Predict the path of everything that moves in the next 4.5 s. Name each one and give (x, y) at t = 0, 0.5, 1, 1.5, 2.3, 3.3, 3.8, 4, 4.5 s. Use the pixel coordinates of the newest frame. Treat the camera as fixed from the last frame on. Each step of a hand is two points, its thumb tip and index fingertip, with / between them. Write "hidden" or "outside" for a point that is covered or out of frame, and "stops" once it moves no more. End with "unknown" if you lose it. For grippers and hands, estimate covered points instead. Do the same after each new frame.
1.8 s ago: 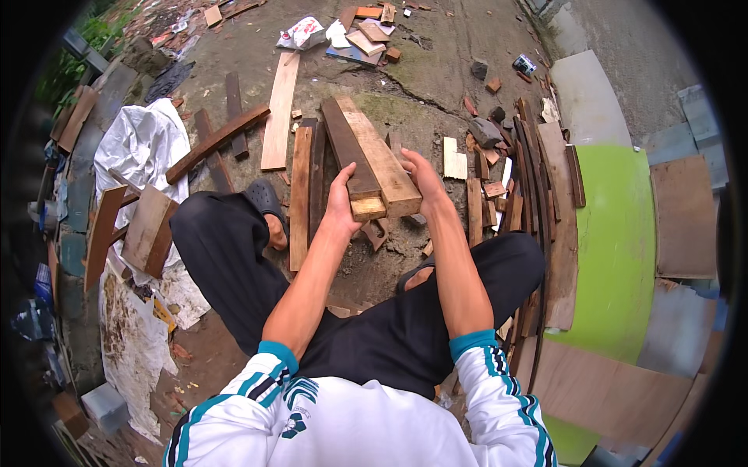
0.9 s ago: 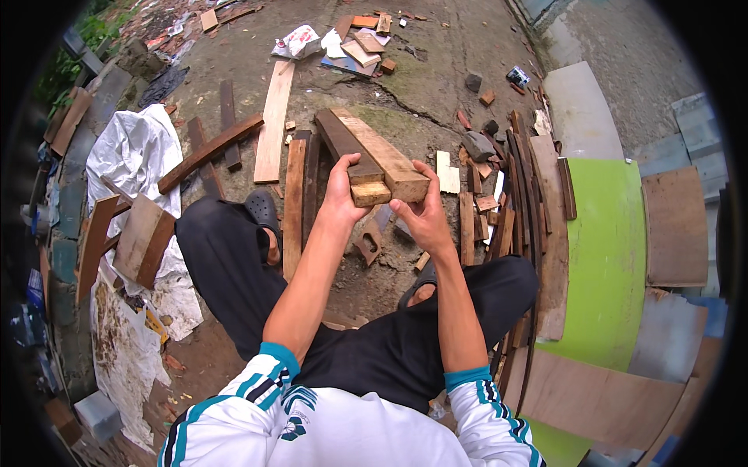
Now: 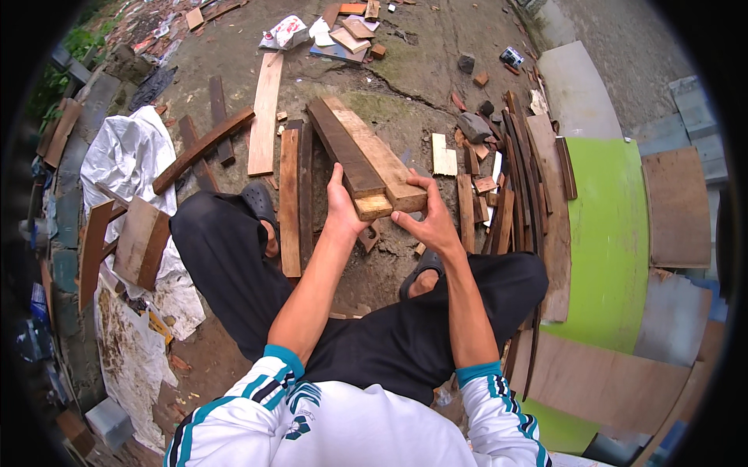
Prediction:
bundle of dark and light wooden planks: (361, 154) (357, 164) (360, 169) (361, 168) (358, 172) (356, 171) (355, 171) (357, 172) (362, 172)
left hand: (339, 161)/(379, 155) (357, 190)/(390, 187) (360, 196)/(389, 196) (368, 200)/(389, 197) (377, 205)/(382, 208) (385, 216)/(381, 219) (372, 204)/(383, 208) (372, 206)/(387, 210) (352, 200)/(385, 203)
right hand: (395, 213)/(410, 181) (386, 219)/(418, 197) (393, 210)/(402, 203) (392, 204)/(400, 200) (391, 209)/(397, 205) (403, 222)/(403, 216) (403, 227)/(402, 212) (403, 231)/(403, 214) (406, 224)/(405, 210)

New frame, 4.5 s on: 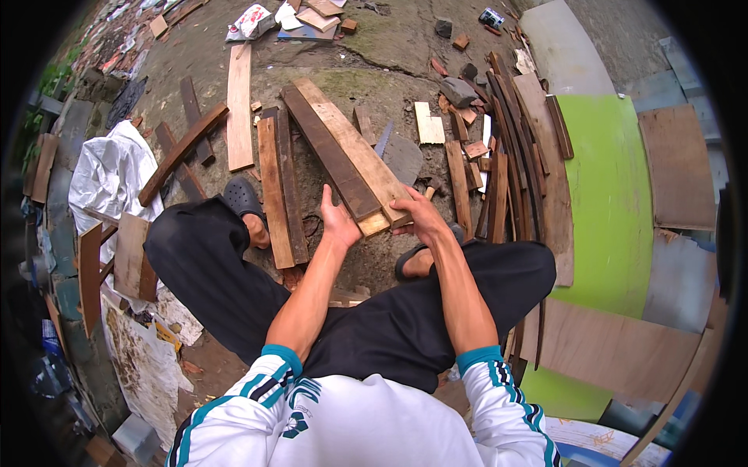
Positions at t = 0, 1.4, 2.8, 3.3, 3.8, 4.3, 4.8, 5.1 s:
bundle of dark and light wooden planks: (340, 152) (337, 159) (331, 159) (334, 154) (317, 127) (309, 129) stops
left hand: (333, 182)/(369, 181) (319, 185)/(342, 174) (356, 229)/(324, 214) (363, 228)/(330, 212) (340, 188)/(321, 176) (329, 182)/(320, 179) stops
right hand: (392, 201)/(391, 186) (371, 199)/(377, 202) (329, 203)/(353, 186) (339, 194)/(356, 181) (319, 156)/(335, 145) (322, 168)/(323, 173) (327, 174)/(320, 184) (327, 178)/(325, 186)

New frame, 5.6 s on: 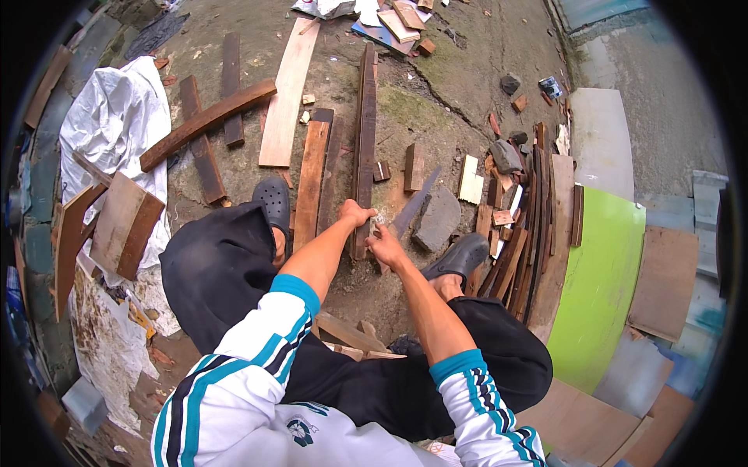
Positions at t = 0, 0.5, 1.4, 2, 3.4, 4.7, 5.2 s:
left hand: (375, 212)/(355, 211) (373, 176)/(363, 184) (378, 173)/(361, 176) (375, 120)/(361, 122) (376, 122)/(362, 123) (360, 214)/(343, 222) (365, 168)/(342, 169)
right hand: (365, 239)/(377, 223) (354, 208)/(373, 195) (349, 191)/(366, 180) (348, 200)/(369, 182) (344, 201)/(363, 183) (347, 225)/(351, 217) (346, 226)/(352, 220)

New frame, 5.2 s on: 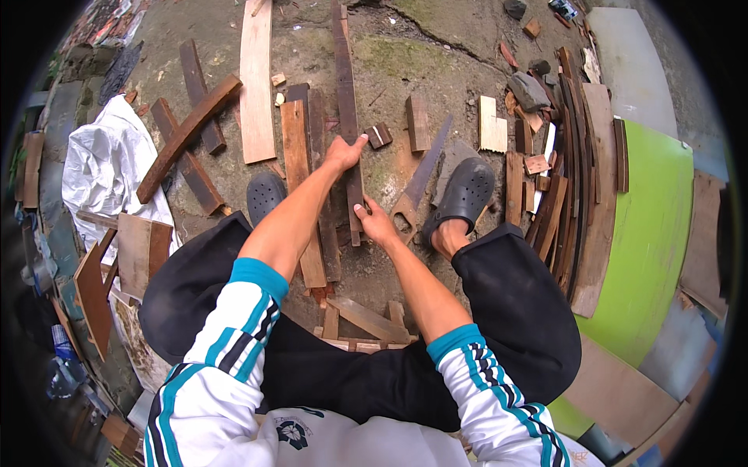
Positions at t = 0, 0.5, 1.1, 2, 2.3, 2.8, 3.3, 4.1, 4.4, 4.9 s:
left hand: (366, 136)/(344, 141) (378, 190)/(356, 190) (369, 218)/(348, 216) (374, 223)/(357, 224) (373, 216)/(361, 222) (372, 214)/(357, 218) (373, 195)/(353, 203) (369, 127)/(351, 132) (371, 127)/(352, 131) (366, 120)/(350, 130)
right hand: (356, 205)/(365, 195) (371, 251)/(382, 233) (371, 232)/(357, 228) (378, 230)/(363, 227) (381, 232)/(363, 236) (383, 229)/(364, 235) (378, 223)/(366, 235) (375, 225)/(372, 238) (376, 224)/(370, 243) (390, 134)/(395, 140)

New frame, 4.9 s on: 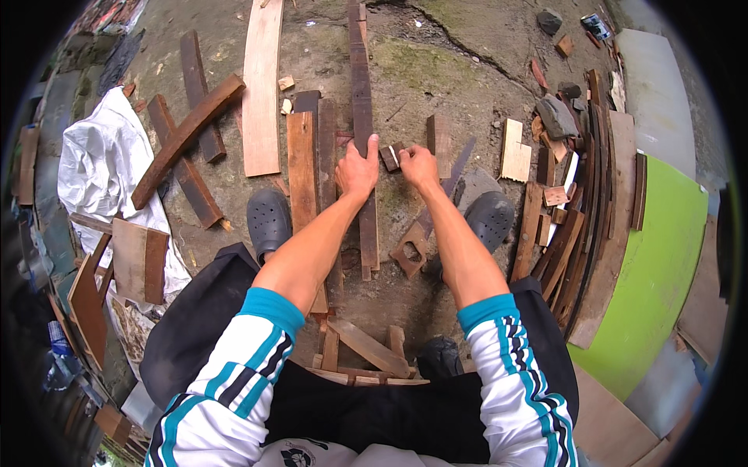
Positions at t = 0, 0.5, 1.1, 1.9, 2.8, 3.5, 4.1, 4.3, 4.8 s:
bundle of dark and light wooden planks: (363, 131) (364, 124) (363, 133) (365, 140) (366, 143) stops
thin metal nail: (395, 113) (394, 117) (396, 232) hidden (384, 267) (418, 251) (385, 268) hidden hidden
left hand: (376, 137)/(357, 145) (377, 139)/(355, 143) (373, 135)/(347, 138) (381, 188)/(356, 186) (386, 193)/(355, 187) stops
right hand: (401, 150)/(406, 156) (394, 111)/(406, 118) (397, 220)/(398, 228) (380, 266)/(383, 268) (382, 262)/(383, 265) (416, 249)/(418, 251) (382, 263)/(383, 268) (382, 262)/(382, 267) (395, 260)/(394, 261)

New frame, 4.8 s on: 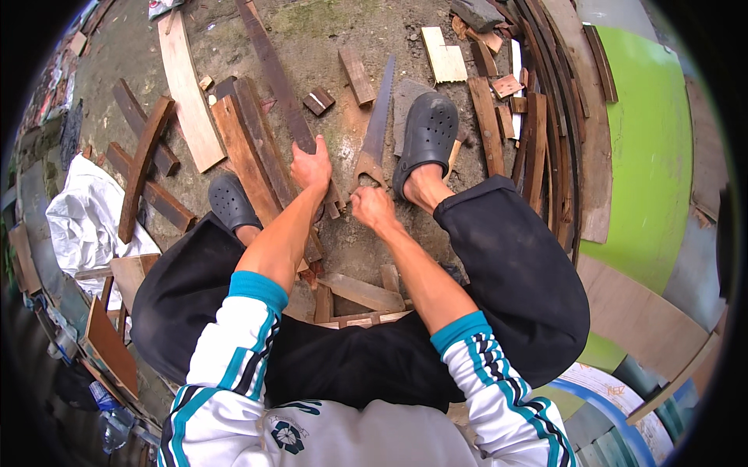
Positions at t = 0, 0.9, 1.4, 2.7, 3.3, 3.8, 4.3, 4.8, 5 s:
right hand: (355, 197)/(357, 199) (360, 240)/(364, 242) (347, 209)/(349, 211) (346, 216)/(348, 217) (364, 252)/(367, 253) (345, 204)/(349, 206) (356, 199)/(361, 202) (344, 203)/(349, 208) (343, 204)/(346, 210)

